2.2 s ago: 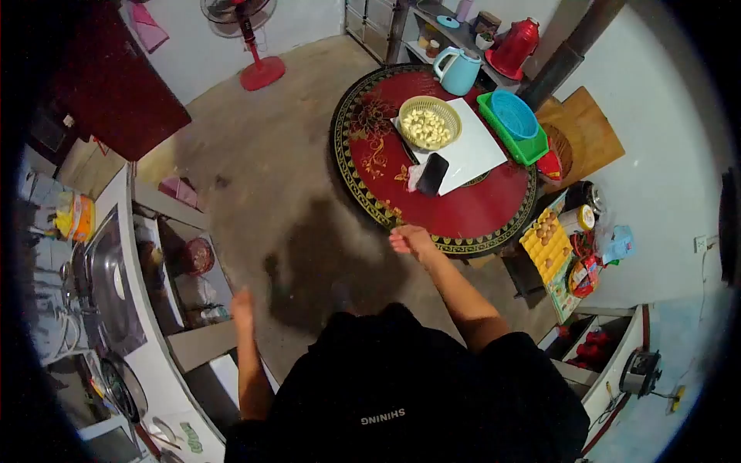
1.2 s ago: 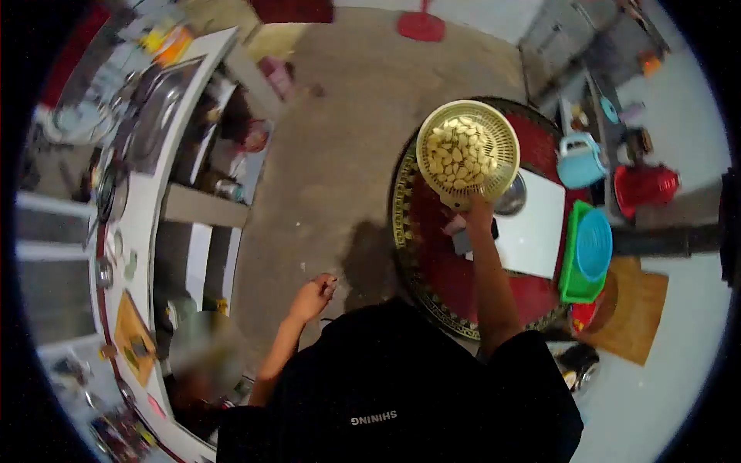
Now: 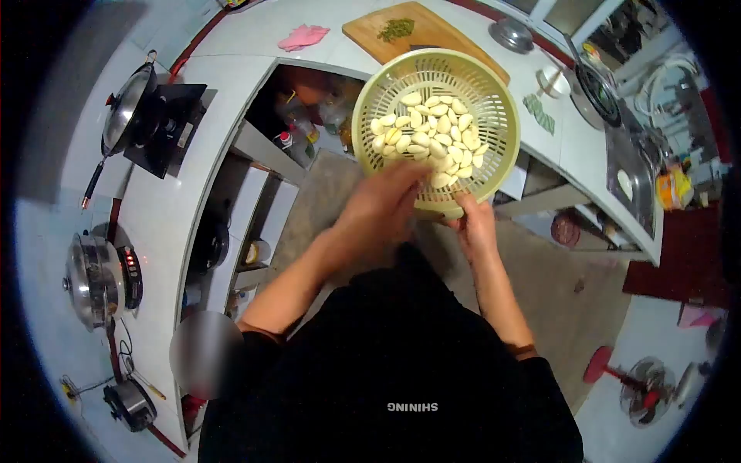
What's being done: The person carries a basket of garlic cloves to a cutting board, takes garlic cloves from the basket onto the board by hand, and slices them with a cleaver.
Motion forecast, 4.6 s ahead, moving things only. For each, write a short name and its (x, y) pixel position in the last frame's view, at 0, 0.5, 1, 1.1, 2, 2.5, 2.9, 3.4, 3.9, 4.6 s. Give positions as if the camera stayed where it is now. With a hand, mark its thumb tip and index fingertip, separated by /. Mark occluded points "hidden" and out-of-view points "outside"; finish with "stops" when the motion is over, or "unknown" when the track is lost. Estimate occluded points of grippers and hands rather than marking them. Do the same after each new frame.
yellow-green plastic basket of garlic: (435, 130) (467, 70) (517, 62) (522, 57) (527, 47) (527, 30) (499, 29) (452, 18) stops
cleaver with wooden handle: (454, 44) (454, 44) (454, 44) (454, 44) (454, 44) (454, 44) (466, 68) (466, 78) (477, 66) (498, 76)
left hand: (420, 197)/(428, 171) (462, 119)/(452, 87) (508, 110)/(507, 98) (510, 98)/(511, 92) (504, 0)/(505, 8) (486, 26)/(497, 32) (472, 39)/(480, 48) (425, 19)/(426, 23) (454, 34)/(456, 32) (455, 83)/(457, 79)
right hand: (460, 192)/(450, 180) (479, 120)/(466, 118) (519, 109)/(510, 109) (522, 104)/(512, 104) (514, 78)/(508, 83) (513, 75)/(509, 77) (473, 90)/(480, 103) (454, 124)/(476, 112) (470, 114)/(494, 109) (502, 106)/(502, 113)

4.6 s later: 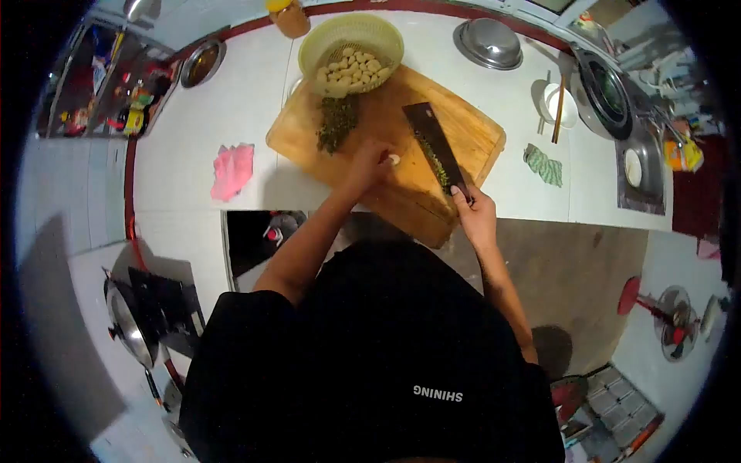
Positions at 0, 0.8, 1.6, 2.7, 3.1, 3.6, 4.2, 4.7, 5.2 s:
cleaver with wooden handle: (438, 150) (429, 166) (418, 158) (411, 158) (412, 156) (430, 159) (422, 156) (422, 155) (417, 159)
right hand: (453, 191)/(457, 190) (456, 194)/(464, 195) (446, 190)/(456, 184) (439, 193)/(451, 196) (434, 189)/(445, 188) (449, 191)/(458, 186) (442, 189)/(453, 186) (445, 189)/(454, 187) (439, 192)/(447, 182)

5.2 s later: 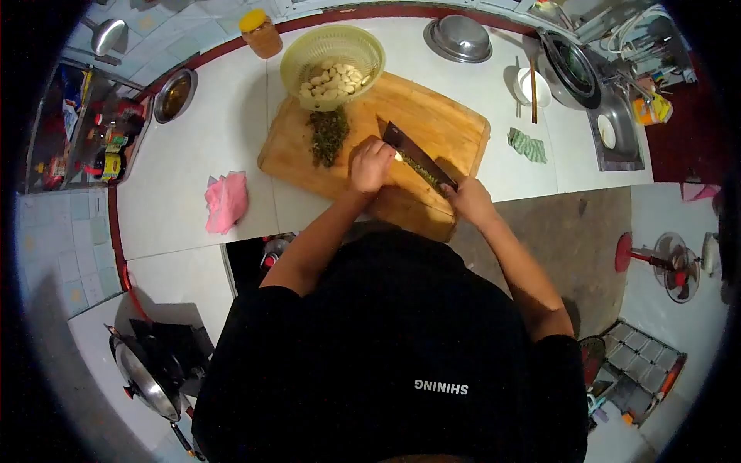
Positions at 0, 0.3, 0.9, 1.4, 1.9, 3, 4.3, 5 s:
cleaver with wooden handle: (418, 159) (419, 154) (417, 157) (418, 157) (430, 153) (427, 141) (400, 140) (360, 151)
pair of wooden chopsticks: (534, 91) (534, 91) (534, 91) (534, 91) (534, 91) (534, 91) (539, 99) (355, 183)
left hand: (392, 159)/(390, 157) (390, 158)/(390, 157) (391, 158)/(389, 156) (390, 158)/(391, 155) (389, 161)/(389, 156) (367, 150)/(370, 139) (401, 211)/(383, 193) (348, 210)/(335, 201)
right hand: (443, 187)/(447, 176) (442, 185)/(444, 174) (442, 187)/(446, 177) (442, 187)/(448, 184) (445, 181)/(451, 194) (436, 165)/(433, 180) (541, 91)/(539, 87) (377, 186)/(386, 182)

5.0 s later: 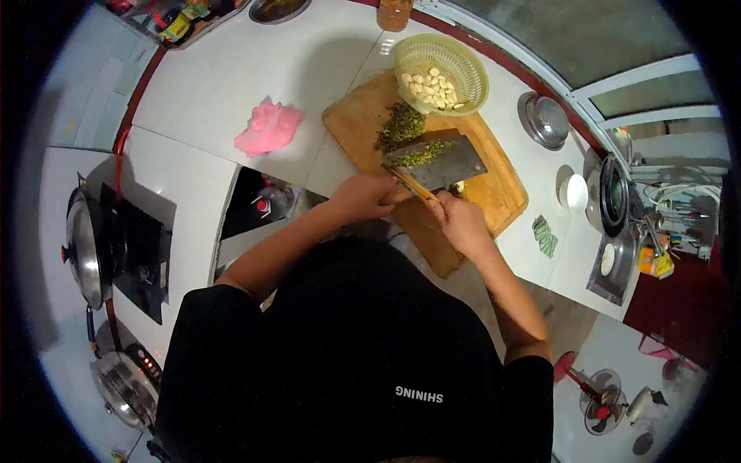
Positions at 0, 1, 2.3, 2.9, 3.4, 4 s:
cleaver with wooden handle: (433, 164) (388, 160) (397, 123) (367, 121) (382, 113) (412, 140)
pair of wooden chopsticks: (417, 189) (454, 157) (410, 147) (439, 150) (424, 171) (481, 177)
left hand: (392, 207)/(385, 192) (331, 207)/(331, 192) (361, 175)/(370, 174) (313, 180)/(320, 181) (362, 158)/(369, 156) (350, 196)/(350, 177)
right hand: (432, 203)/(439, 203) (452, 171)/(454, 191) (416, 172)/(421, 184) (437, 171)/(437, 186) (419, 192)/(423, 205) (472, 197)/(461, 211)

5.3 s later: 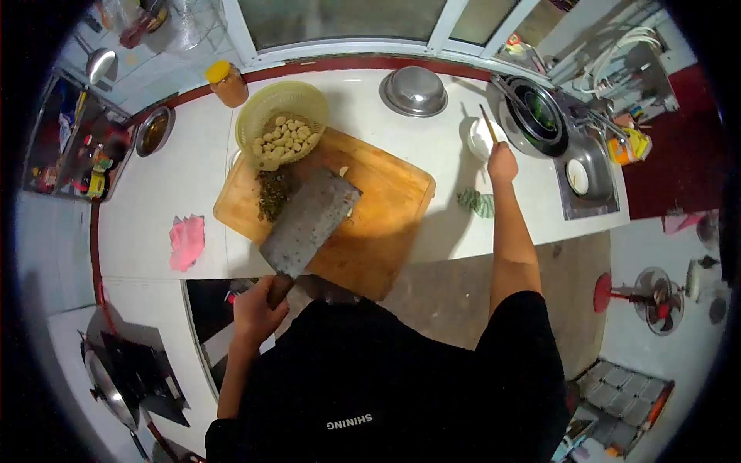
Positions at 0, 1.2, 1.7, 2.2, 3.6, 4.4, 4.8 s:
cleaver with wooden handle: (309, 225) (454, 220) (423, 242) (377, 224) (362, 239) (355, 234) (358, 234)
pair of wooden chopsticks: (490, 127) (470, 148) stops
peeled garlic clove: (343, 209) (343, 209) (342, 210) (350, 220) (346, 235) stops
left hand: (284, 301)/(275, 280) (350, 198)/(349, 192) (333, 212)/(346, 203) (347, 233)/(348, 213) (337, 241)/(343, 237) (336, 246)/(342, 237) (336, 238)/(339, 237)
right hand: (495, 143)/(497, 150) (415, 264)/(408, 257) (406, 291)/(402, 286) (383, 265)/(386, 264) (392, 268)/(395, 264) (384, 258)/(393, 256) (384, 262)/(395, 263)

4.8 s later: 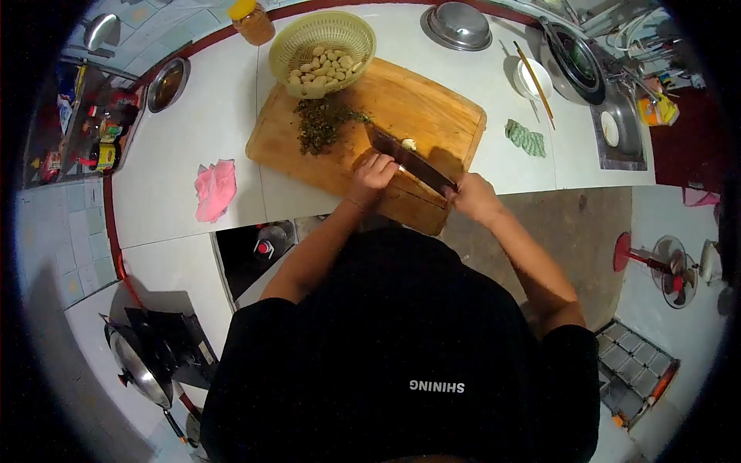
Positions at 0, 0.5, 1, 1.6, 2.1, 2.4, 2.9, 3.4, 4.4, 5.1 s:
cleaver with wooden handle: (416, 163) (426, 142) (422, 141) (415, 148) (409, 146) (405, 149) (401, 143) (404, 146) (416, 159) (436, 149)
peeled garlic clove: (401, 167) (406, 160) (407, 157) (403, 157) (402, 161) (402, 162) (397, 162) (393, 161) (421, 134) hidden
left hand: (390, 169)/(393, 167) (397, 161)/(403, 155) (397, 161)/(404, 149) (396, 158)/(396, 147) (394, 159)/(396, 151) (388, 163)/(392, 155) (386, 162)/(391, 157) (383, 158)/(387, 153) (321, 70)/(322, 66) (384, 153)/(389, 146)
right hand: (445, 193)/(454, 194) (454, 175)/(462, 177) (451, 175)/(455, 170) (441, 181)/(449, 181) (426, 180)/(434, 176) (426, 185)/(434, 179) (416, 180)/(423, 170) (417, 183)/(422, 162) (442, 195)/(451, 211) (449, 181)/(454, 195)

